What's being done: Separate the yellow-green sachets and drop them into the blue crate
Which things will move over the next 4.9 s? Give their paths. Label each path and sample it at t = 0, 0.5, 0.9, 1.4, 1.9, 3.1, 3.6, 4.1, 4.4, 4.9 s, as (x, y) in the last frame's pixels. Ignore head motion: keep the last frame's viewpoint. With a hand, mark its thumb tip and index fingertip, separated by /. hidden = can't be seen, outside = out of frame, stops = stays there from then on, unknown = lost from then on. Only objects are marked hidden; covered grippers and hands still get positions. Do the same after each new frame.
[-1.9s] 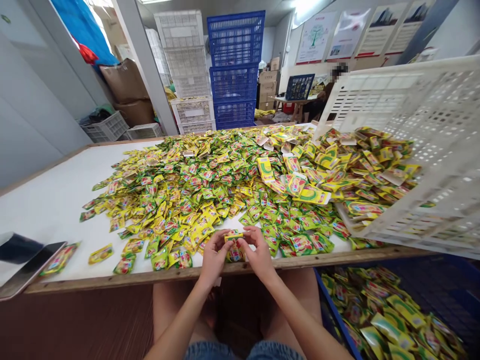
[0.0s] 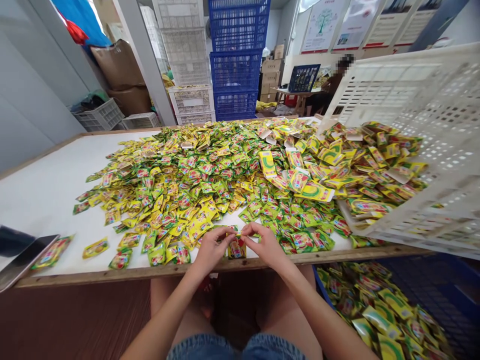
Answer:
yellow-green carton: (267, 164) (267, 164) (267, 164) (267, 164) (267, 164) (233, 221) (205, 233) (202, 241) (213, 245) (208, 247)
bunch of yellow sachets: hidden hidden hidden hidden hidden hidden (228, 220) (257, 218) (257, 228) (248, 229)
left hand: (234, 238)/(238, 236) (234, 236)/(239, 235) (233, 236)/(238, 235) (234, 248)/(239, 239) (174, 207)/(158, 199) (234, 235)/(226, 209) (215, 232)/(212, 223) (213, 235)/(213, 229) (224, 242)/(224, 233) (219, 242)/(218, 234)
right hand: (244, 237)/(244, 239) (245, 234)/(242, 236) (246, 237)/(242, 238) (242, 243)/(238, 240) (382, 270)/(384, 259) (237, 222)/(238, 205) (224, 235)/(229, 217) (251, 218)/(252, 218) (251, 229)/(252, 229) (239, 231)/(242, 222)

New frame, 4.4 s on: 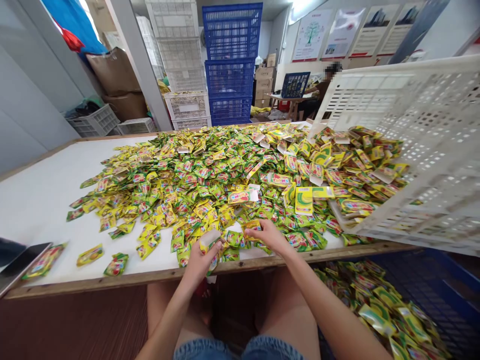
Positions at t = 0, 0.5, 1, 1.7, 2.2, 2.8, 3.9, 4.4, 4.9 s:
yellow-green carton: (210, 246) (205, 249) (207, 251) (227, 256) (232, 251) (232, 246) stops
bunch of yellow sachets: (253, 229) (244, 230) (236, 239) (253, 234) (234, 240) hidden hidden hidden hidden
left hand: (220, 242)/(220, 235) (216, 243)/(214, 236) (219, 247)/(221, 238) (236, 248)/(238, 239) (246, 254)/(243, 252) (246, 245)/(245, 234) (227, 243)/(226, 236) stops
right hand: (246, 230)/(248, 229) (236, 233)/(238, 223) (235, 243)/(237, 235) (249, 233)/(250, 224) (242, 240)/(232, 243) (235, 243)/(236, 244) (238, 234)/(237, 233) (238, 241)/(234, 237) (238, 236)/(236, 237)

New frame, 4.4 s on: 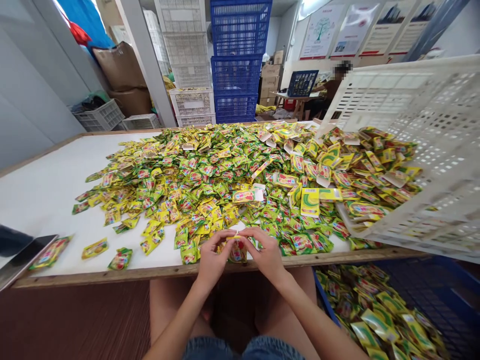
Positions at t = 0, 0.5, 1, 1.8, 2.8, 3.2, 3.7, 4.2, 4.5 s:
yellow-green carton: (238, 248) (237, 246) (306, 261) hidden hidden hidden hidden hidden hidden
yellow-green carton: (245, 196) (245, 196) (245, 196) (237, 213) (213, 244) (221, 247) (231, 247) (229, 244) (233, 247)
bunch of yellow sachets: hidden hidden hidden hidden (243, 237) (243, 234) (251, 238) (250, 232) (253, 231)
left hand: (233, 241)/(235, 235) (231, 239)/(234, 234) (229, 245)/(228, 232) (209, 228)/(208, 218) (219, 240)/(219, 235) (228, 246)/(227, 238) (238, 249)/(237, 243) (236, 243)/(235, 241) (240, 246)/(238, 239)
right hand: (244, 240)/(240, 236) (245, 236)/(242, 237) (304, 247)/(297, 243) (254, 212)/(252, 212) (250, 232)/(255, 241) (244, 238)/(251, 227) (246, 242)/(244, 235) (252, 230)/(254, 227) (249, 230)/(252, 224)

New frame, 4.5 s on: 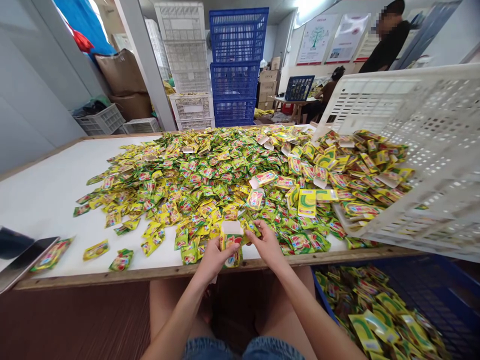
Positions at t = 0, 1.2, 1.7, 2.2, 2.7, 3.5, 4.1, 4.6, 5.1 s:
yellow-green carton: (256, 199) (256, 199) (256, 199) (256, 199) (256, 199) (256, 199) (256, 199) (251, 202) (210, 240)
bunch of yellow sachets: (251, 231) (233, 227) hidden hidden hidden hidden hidden hidden hidden
left hand: (240, 245)/(237, 239) (245, 244)/(243, 238) (232, 241)/(221, 226) (228, 237)/(228, 233) (230, 239)/(232, 235) (229, 240)/(230, 235) (226, 240)/(227, 235) (216, 235)/(219, 227) (211, 233)/(207, 226)
right hand: (248, 230)/(251, 224) (236, 231)/(235, 232) (239, 236)/(243, 228) (240, 231)/(236, 234) (238, 237)/(235, 233) (236, 237)/(233, 234) (282, 220)/(285, 211) (254, 213)/(249, 201) (235, 216)/(231, 203)

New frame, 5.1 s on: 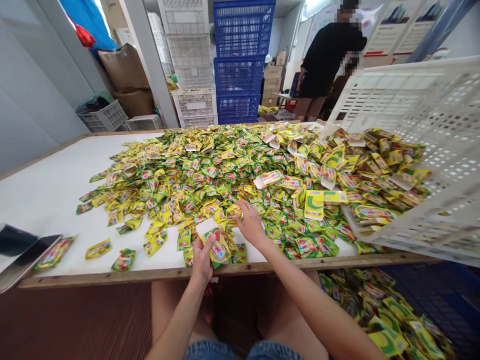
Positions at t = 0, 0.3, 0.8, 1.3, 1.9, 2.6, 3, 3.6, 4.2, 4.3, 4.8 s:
yellow-green carton: (215, 245) (217, 247) (219, 249) (233, 253) (238, 256) (230, 256) (240, 254) (245, 261) (250, 250) stops
bunch of yellow sachets: (234, 213) (234, 215) (238, 217) (249, 227) (253, 223) (253, 237) (261, 224) (247, 236) (246, 235) hidden hidden
left hand: (215, 236)/(211, 228) (217, 237)/(214, 230) (218, 239)/(217, 234) (234, 242)/(235, 235) (239, 247)/(237, 242) (234, 251)/(235, 245) (249, 248)/(246, 244) (257, 252)/(253, 252) (259, 240)/(258, 236) (259, 237)/(259, 231) (250, 241)/(245, 231)
right hand: (240, 218)/(236, 204) (234, 224)/(235, 214) (237, 225)/(236, 214) (248, 226)/(244, 220) (260, 219)/(254, 221) (248, 238)/(250, 227) (260, 225)/(257, 216) (254, 235)/(248, 234) (250, 231)/(250, 233) (251, 233)/(250, 237) (258, 238)/(259, 234)

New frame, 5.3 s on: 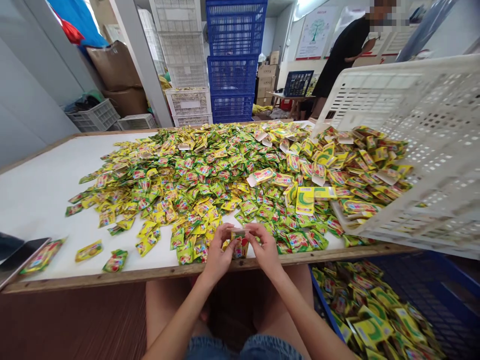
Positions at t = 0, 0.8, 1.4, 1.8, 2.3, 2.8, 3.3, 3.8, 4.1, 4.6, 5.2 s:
yellow-green carton: (239, 244) (242, 245) (242, 245) (252, 248) hidden hidden hidden hidden hidden hidden hidden
yellow-green carton: hidden (294, 196) (294, 196) (294, 196) (294, 196) (239, 249) (217, 239) (218, 239) stops
bunch of yellow sachets: hidden hidden hidden hidden hidden hidden (221, 203) (240, 221) (238, 220) (234, 218) (232, 223)
left hand: (237, 240)/(236, 229) (240, 234)/(242, 233) (240, 239)/(239, 235) (236, 245)/(237, 231) (229, 242)/(232, 238) (240, 252)/(232, 229) (225, 240)/(220, 234) (223, 238)/(222, 229) (223, 239)/(222, 230) (222, 240)/(221, 230) (224, 241)/(226, 234)
right hand: (249, 234)/(246, 225) (249, 233)/(246, 232) (250, 240)/(248, 239) (266, 243)/(260, 241) (294, 218)/(290, 212) (246, 237)/(238, 238) (225, 207)/(219, 196) (235, 222)/(234, 216) (238, 213)/(239, 214) (237, 210)/(239, 212) (226, 221)/(229, 220)

